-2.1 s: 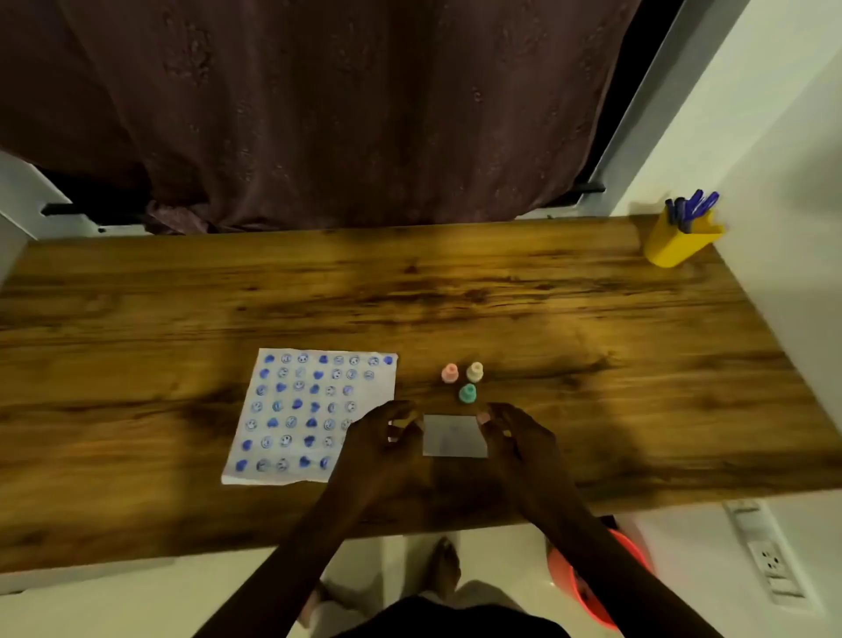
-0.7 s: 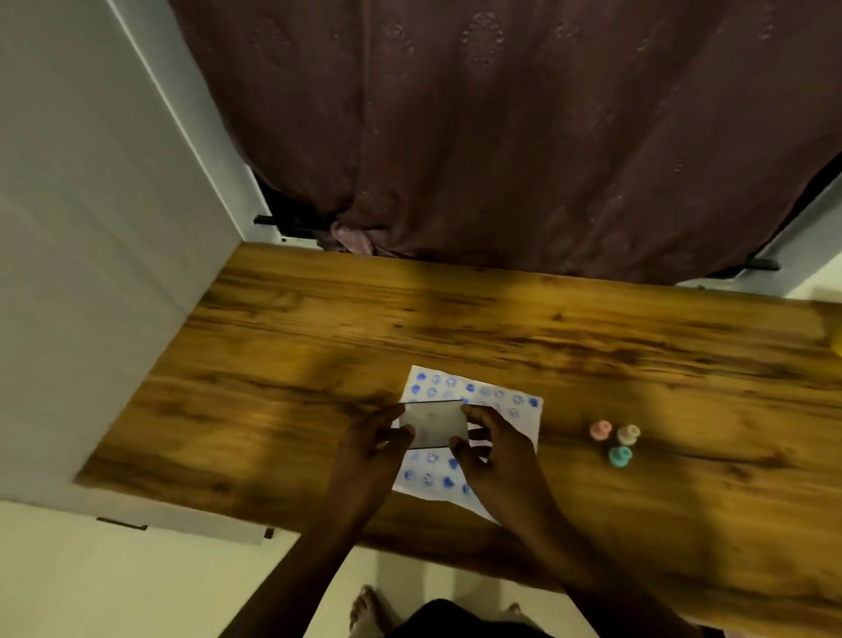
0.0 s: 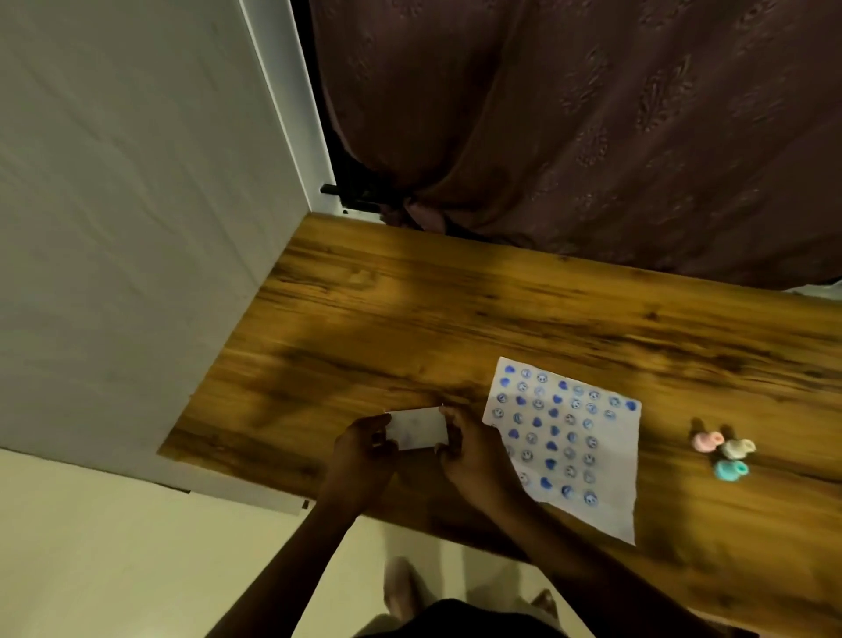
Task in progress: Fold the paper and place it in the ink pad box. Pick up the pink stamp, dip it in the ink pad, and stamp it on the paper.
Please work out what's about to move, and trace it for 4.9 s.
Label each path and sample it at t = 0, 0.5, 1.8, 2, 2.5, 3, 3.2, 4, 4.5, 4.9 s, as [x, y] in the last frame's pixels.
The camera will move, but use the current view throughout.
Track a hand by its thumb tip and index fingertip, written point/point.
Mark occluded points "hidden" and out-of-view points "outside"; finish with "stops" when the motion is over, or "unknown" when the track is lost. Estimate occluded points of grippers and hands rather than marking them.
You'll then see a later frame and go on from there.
ink pad box with white lid: [417, 429] [421, 430] [417, 420] [415, 415] stops
pink stamp: [707, 442] [707, 442] [707, 442] [707, 442] [707, 442] [707, 442] [707, 442] [707, 440] [671, 413] [604, 420]
left hand: [389, 445]/[384, 417] [407, 448]/[410, 409] [395, 389]/[409, 384] [389, 387]/[408, 379] [390, 389]/[403, 380] [450, 380]/[456, 363] [510, 395]/[517, 377] [643, 432]/[647, 416] [648, 432]/[645, 395] [611, 432]/[621, 410]
right hand: [438, 444]/[443, 402] [442, 442]/[451, 401] [442, 443]/[449, 394] [442, 437]/[449, 396] [447, 429]/[460, 399] [493, 415]/[494, 390] [560, 416]/[563, 392] [729, 446]/[722, 413] [706, 411]/[700, 412] [631, 398]/[618, 418]

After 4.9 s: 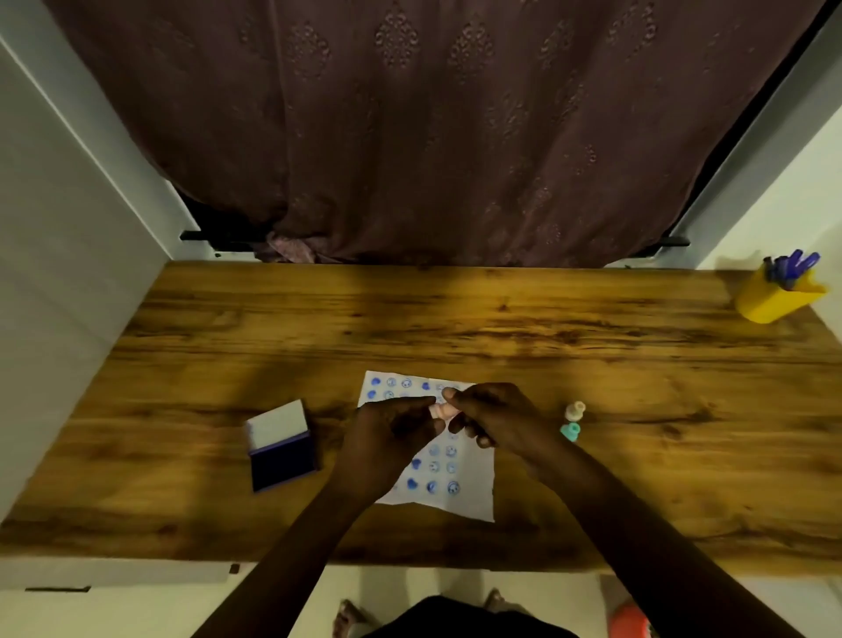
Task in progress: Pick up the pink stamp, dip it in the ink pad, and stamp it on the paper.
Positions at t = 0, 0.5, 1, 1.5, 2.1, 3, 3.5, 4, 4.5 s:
pink stamp: [445, 412] [370, 422] [292, 450] [291, 462] [288, 459] [492, 405] [486, 405] [487, 406] [503, 386]
pink stamp cap: [435, 412] [333, 429] [224, 452] [220, 459] [239, 447] [409, 437] [408, 433] [421, 429] [439, 429]
left hand: [438, 421]/[441, 399] [342, 444]/[337, 425] [232, 461]/[232, 450] [227, 467]/[228, 454] [241, 456]/[242, 443] [418, 449]/[414, 433] [417, 443]/[411, 422] [431, 443]/[421, 429] [449, 442]/[441, 414]
right hand: [446, 387]/[445, 407] [366, 417]/[374, 424] [281, 443]/[290, 432] [288, 468]/[288, 444] [285, 453]/[291, 443] [492, 401]/[495, 404] [485, 402]/[487, 399] [487, 407]/[490, 402] [496, 384]/[498, 391]

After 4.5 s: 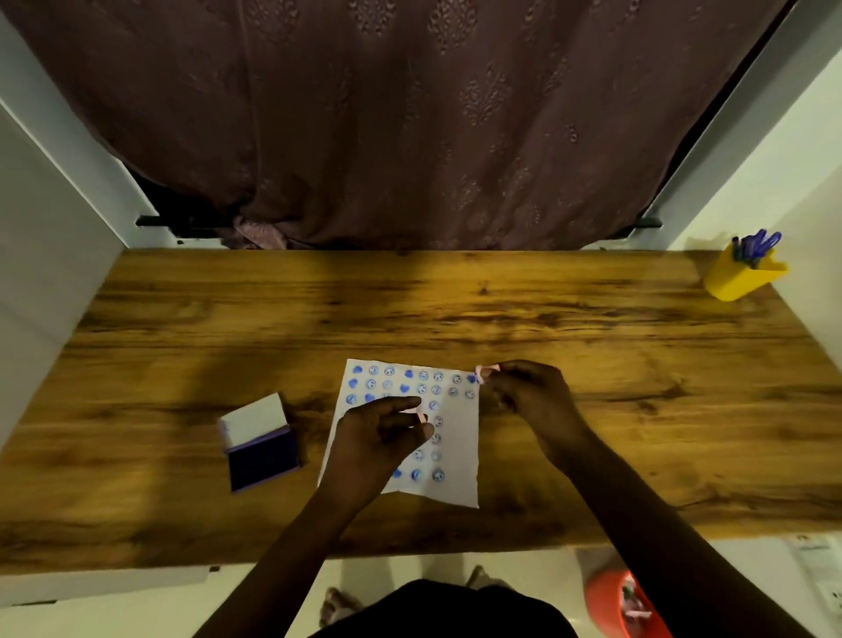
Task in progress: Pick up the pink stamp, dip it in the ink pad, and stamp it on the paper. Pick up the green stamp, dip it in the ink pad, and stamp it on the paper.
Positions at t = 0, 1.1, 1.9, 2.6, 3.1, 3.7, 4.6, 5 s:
pink stamp: [485, 372] [519, 469] [555, 473] stops
green stamp: [553, 413] [553, 413] [553, 413] [545, 405] [461, 418] [335, 426] [247, 469] [242, 472]
pink stamp cap: [422, 418] [519, 468] hidden hidden hidden hidden hidden hidden
green stamp cap: hidden hidden hidden hidden [457, 417] [287, 443] [161, 497] [167, 488]
left hand: [433, 431]/[424, 403] [530, 480]/[526, 460] [517, 464]/[521, 446] [506, 446]/[511, 426] [460, 430]/[462, 413] [295, 456]/[285, 438] [160, 505]/[160, 496] [170, 497]/[168, 487]
right hand: [479, 371]/[480, 378] [537, 460]/[526, 474] [551, 470]/[558, 450] [545, 401]/[556, 406] [465, 396]/[461, 420] [326, 432]/[328, 417] [227, 479]/[233, 450] [232, 474]/[238, 455]

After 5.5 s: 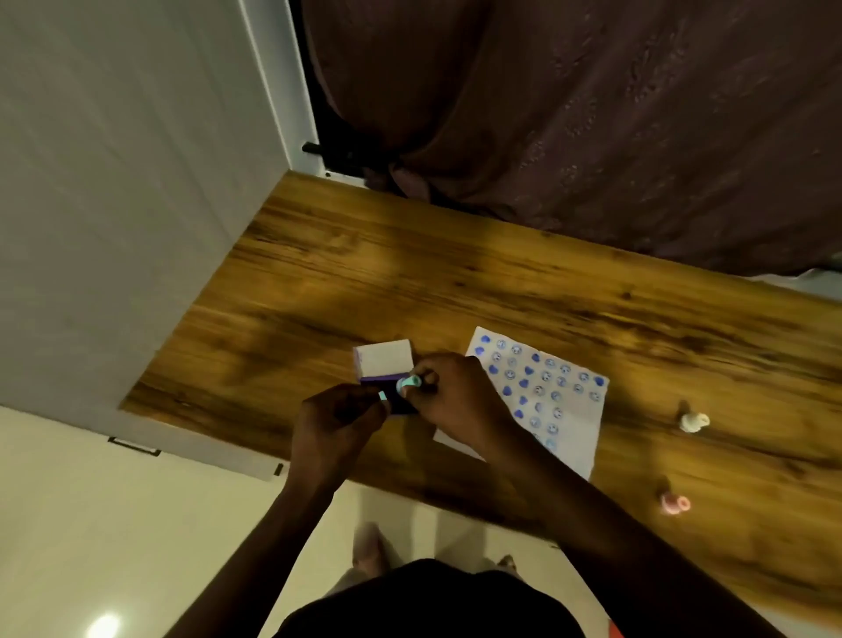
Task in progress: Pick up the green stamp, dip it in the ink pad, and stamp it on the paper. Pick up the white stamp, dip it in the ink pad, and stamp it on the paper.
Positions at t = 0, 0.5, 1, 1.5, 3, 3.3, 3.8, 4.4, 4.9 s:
green stamp: [409, 384] [593, 403] [587, 402] [583, 405] [662, 480] [679, 482] [735, 500] [715, 514] [710, 517]
green stamp cap: [383, 396] [499, 408] [522, 408] [535, 406] [658, 476] [682, 479] hidden hidden hidden
left hand: [383, 406]/[383, 394] [503, 420]/[500, 404] [527, 417]/[522, 402] [535, 417]/[533, 401] [651, 486]/[668, 467] [668, 488]/[684, 465] [663, 477]/[674, 458] [672, 479]/[684, 466] [663, 476]/[676, 462]
right hand: [403, 385]/[410, 379] [591, 405]/[595, 409] [588, 404]/[586, 391] [586, 406]/[585, 394] [679, 489]/[669, 473] [712, 471]/[687, 485] [743, 503]/[748, 497] [720, 520]/[725, 497] [723, 430]/[742, 413]

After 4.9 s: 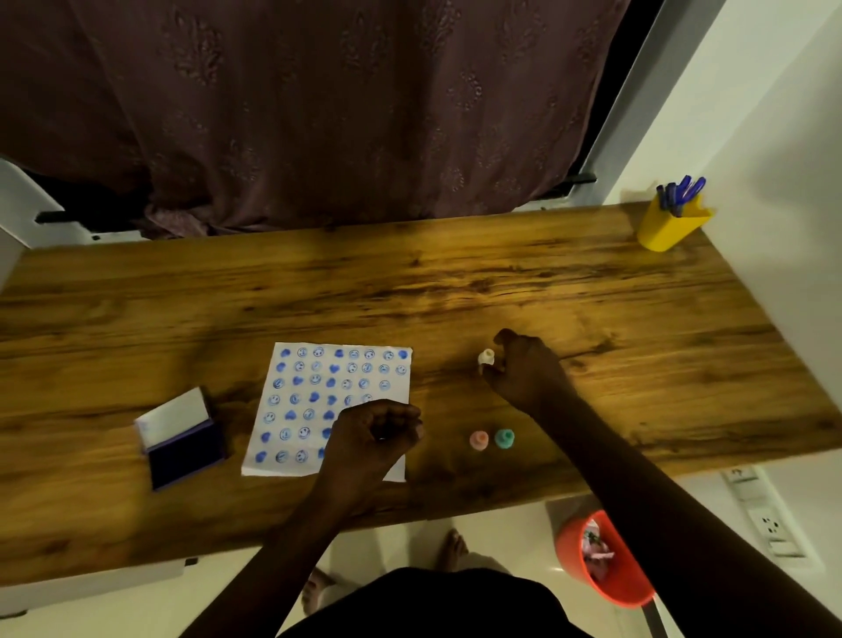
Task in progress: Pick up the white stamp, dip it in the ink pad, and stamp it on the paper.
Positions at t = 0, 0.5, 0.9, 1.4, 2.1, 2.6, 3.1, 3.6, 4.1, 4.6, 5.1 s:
white stamp: [487, 358] [437, 359] [358, 397] [275, 402] [169, 463] [159, 475] [146, 479] [187, 420] [364, 374] [398, 380] [397, 382]
white stamp cap: hidden hidden [343, 396] [220, 423] [53, 475] [35, 479] [47, 468] [103, 430] [238, 391] [280, 389] [283, 388]
left hand: [422, 430]/[421, 414] [399, 409]/[387, 375] [346, 408]/[344, 385] [224, 430]/[231, 421] [57, 479]/[70, 475] [43, 480]/[49, 470] [56, 471]/[68, 463] [106, 439]/[117, 434] [240, 399]/[248, 390] [284, 397]/[286, 388] [286, 397]/[287, 387]
right hand: [482, 363]/[499, 340] [437, 354]/[443, 359] [351, 391]/[353, 402] [259, 415]/[253, 397] [141, 468]/[146, 445] [136, 484]/[139, 462] [140, 472]/[142, 466] [160, 427]/[182, 422] [358, 375]/[363, 372] [389, 379]/[396, 381] [391, 389]/[395, 375]

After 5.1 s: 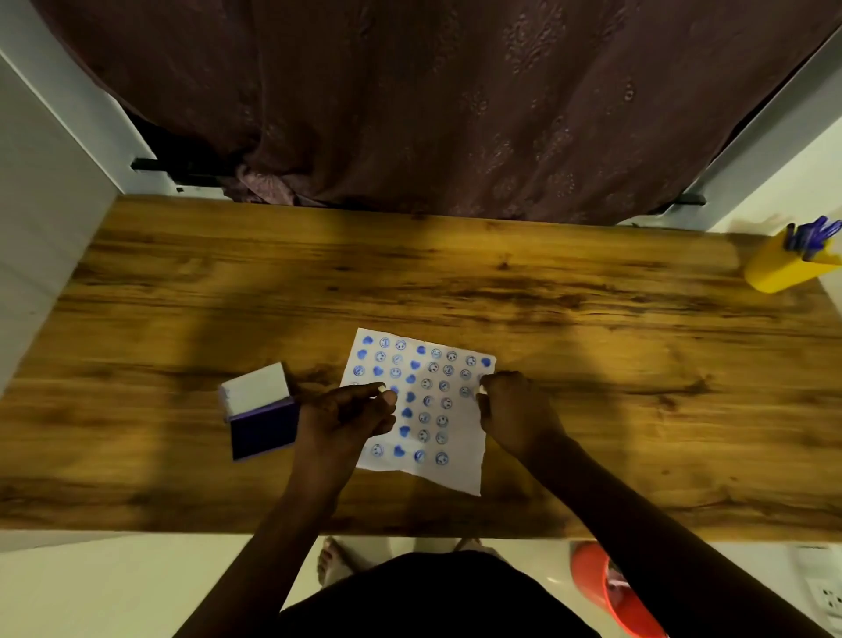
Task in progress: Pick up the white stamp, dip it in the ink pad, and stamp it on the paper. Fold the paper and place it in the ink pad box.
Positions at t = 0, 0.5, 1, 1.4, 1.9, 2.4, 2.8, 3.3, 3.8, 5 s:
white stamp: [480, 392] [483, 388] [524, 426] [519, 456] [536, 459] [576, 433] [570, 435] stops
white stamp cap: [384, 387] [388, 394] [467, 437] [510, 457] [537, 462] hidden hidden hidden hidden hidden
left hand: [390, 398]/[384, 385] [398, 403]/[390, 387] [470, 455]/[471, 424] [515, 470]/[524, 443] [537, 478]/[541, 449] [516, 449]/[518, 426] [506, 440]/[503, 420] [442, 420]/[442, 399] [271, 414]/[275, 406] [208, 422]/[211, 396]
right hand: [476, 399]/[478, 383] [477, 395]/[483, 379] [530, 433]/[524, 424] [527, 467]/[520, 445] [558, 458]/[546, 454] [584, 436]/[590, 434] [575, 439]/[577, 418] [503, 383]/[503, 384] [358, 379]/[359, 380] [283, 395]/[277, 382]

